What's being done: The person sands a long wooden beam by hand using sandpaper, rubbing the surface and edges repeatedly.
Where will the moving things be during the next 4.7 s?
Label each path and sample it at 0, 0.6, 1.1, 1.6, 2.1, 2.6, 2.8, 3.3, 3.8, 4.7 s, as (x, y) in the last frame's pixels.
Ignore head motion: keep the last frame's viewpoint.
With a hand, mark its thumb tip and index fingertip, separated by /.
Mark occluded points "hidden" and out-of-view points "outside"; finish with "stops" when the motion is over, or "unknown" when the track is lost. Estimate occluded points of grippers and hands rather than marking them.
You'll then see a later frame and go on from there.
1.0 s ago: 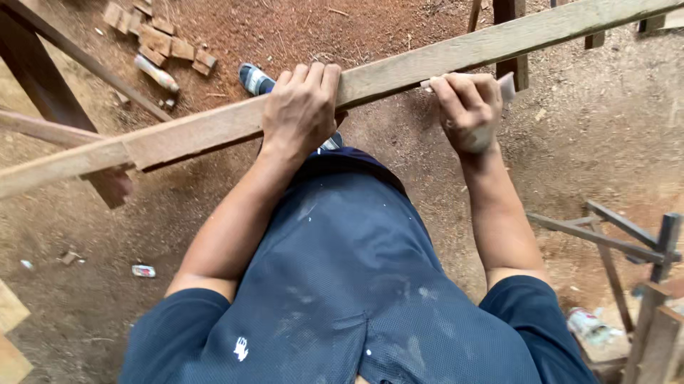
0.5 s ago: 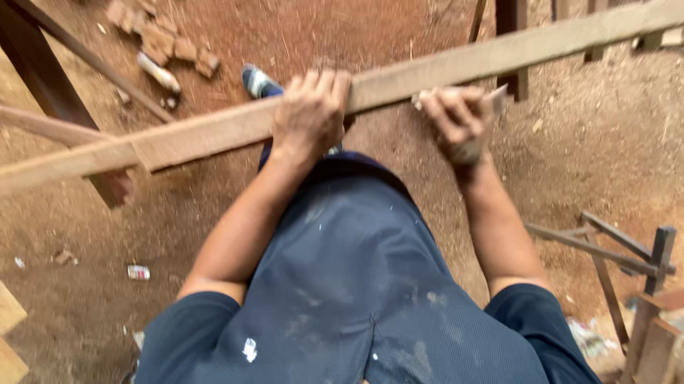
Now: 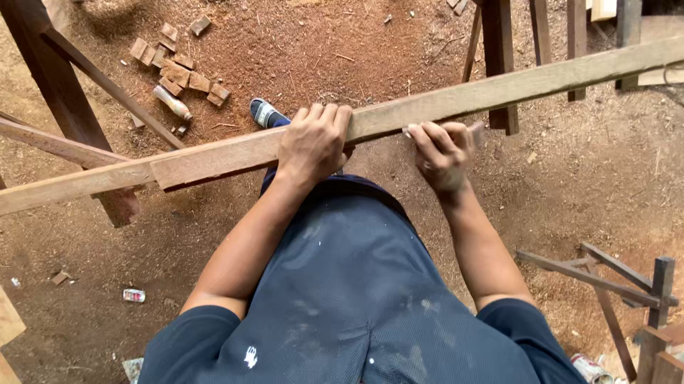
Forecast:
folded piece of sandpaper: (445, 132) (452, 134) (450, 128) (413, 134) (425, 133) (430, 138) (394, 147) (409, 145) (420, 141) (512, 128)
left hand: (337, 136)/(341, 115) (331, 135)/(337, 117) (335, 130)/(341, 115) (341, 136)/(342, 118) (335, 144)/(348, 102) (340, 149)/(348, 102) (343, 144)/(352, 102) (329, 144)/(349, 100) (338, 150)/(356, 102) (347, 149)/(358, 99)
right hand: (407, 127)/(405, 127) (411, 132)/(409, 129) (418, 125)/(412, 125) (388, 142)/(384, 141) (405, 134)/(396, 133) (403, 140)/(399, 134) (376, 150)/(372, 140) (389, 145)/(385, 136) (401, 135)/(396, 130) (477, 113)/(477, 113)

